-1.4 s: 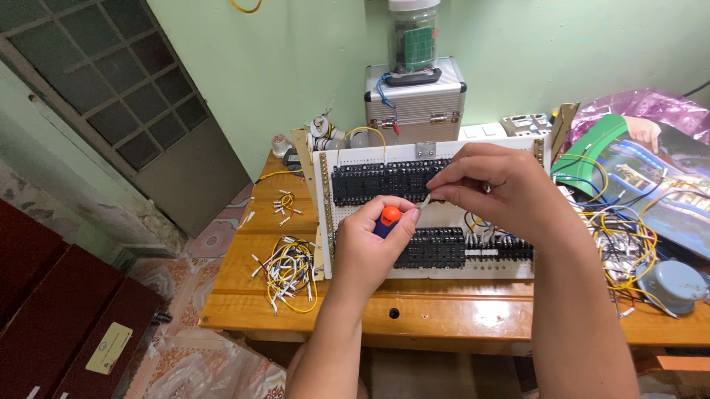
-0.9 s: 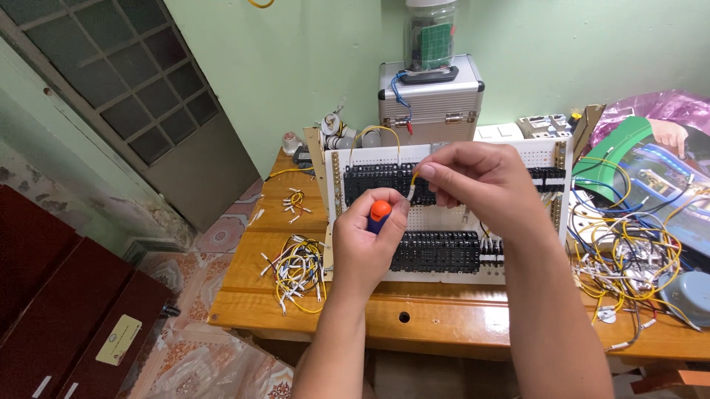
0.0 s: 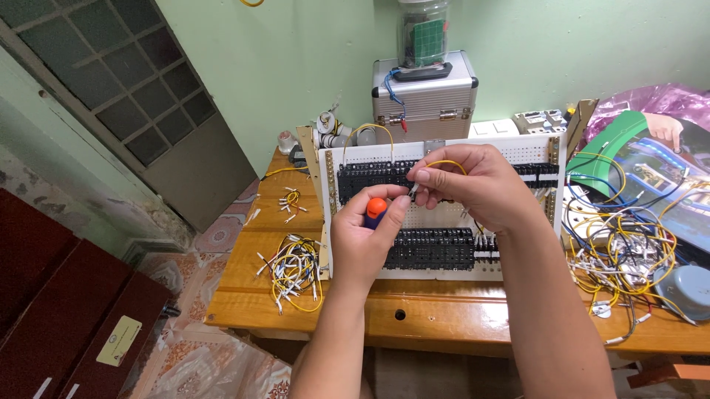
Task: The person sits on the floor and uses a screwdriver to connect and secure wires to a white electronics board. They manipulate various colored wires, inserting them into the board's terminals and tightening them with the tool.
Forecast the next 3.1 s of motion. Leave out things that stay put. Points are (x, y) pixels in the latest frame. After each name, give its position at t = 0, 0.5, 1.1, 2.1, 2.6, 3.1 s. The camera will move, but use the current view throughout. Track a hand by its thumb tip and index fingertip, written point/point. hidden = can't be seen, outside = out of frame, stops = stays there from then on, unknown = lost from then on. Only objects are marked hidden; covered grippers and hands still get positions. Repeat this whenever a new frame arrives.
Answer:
blue screwdriver with orange cap: (375, 211) (418, 225) (410, 225) (380, 213) (413, 227) (384, 222)
short yellow wire with white ferrules: (444, 162) (453, 147) (453, 151) (453, 159) (462, 172) (452, 151)
left hand: (404, 200)/(402, 193) (444, 212)/(434, 198) (429, 203)/(423, 196) (410, 199)/(409, 203) (434, 224)/(435, 219) (412, 213)/(404, 207)
right hand: (416, 176)/(412, 175) (427, 142)/(421, 150) (426, 145)/(419, 147) (410, 187)/(410, 185) (439, 204)/(440, 210) (415, 186)/(415, 185)

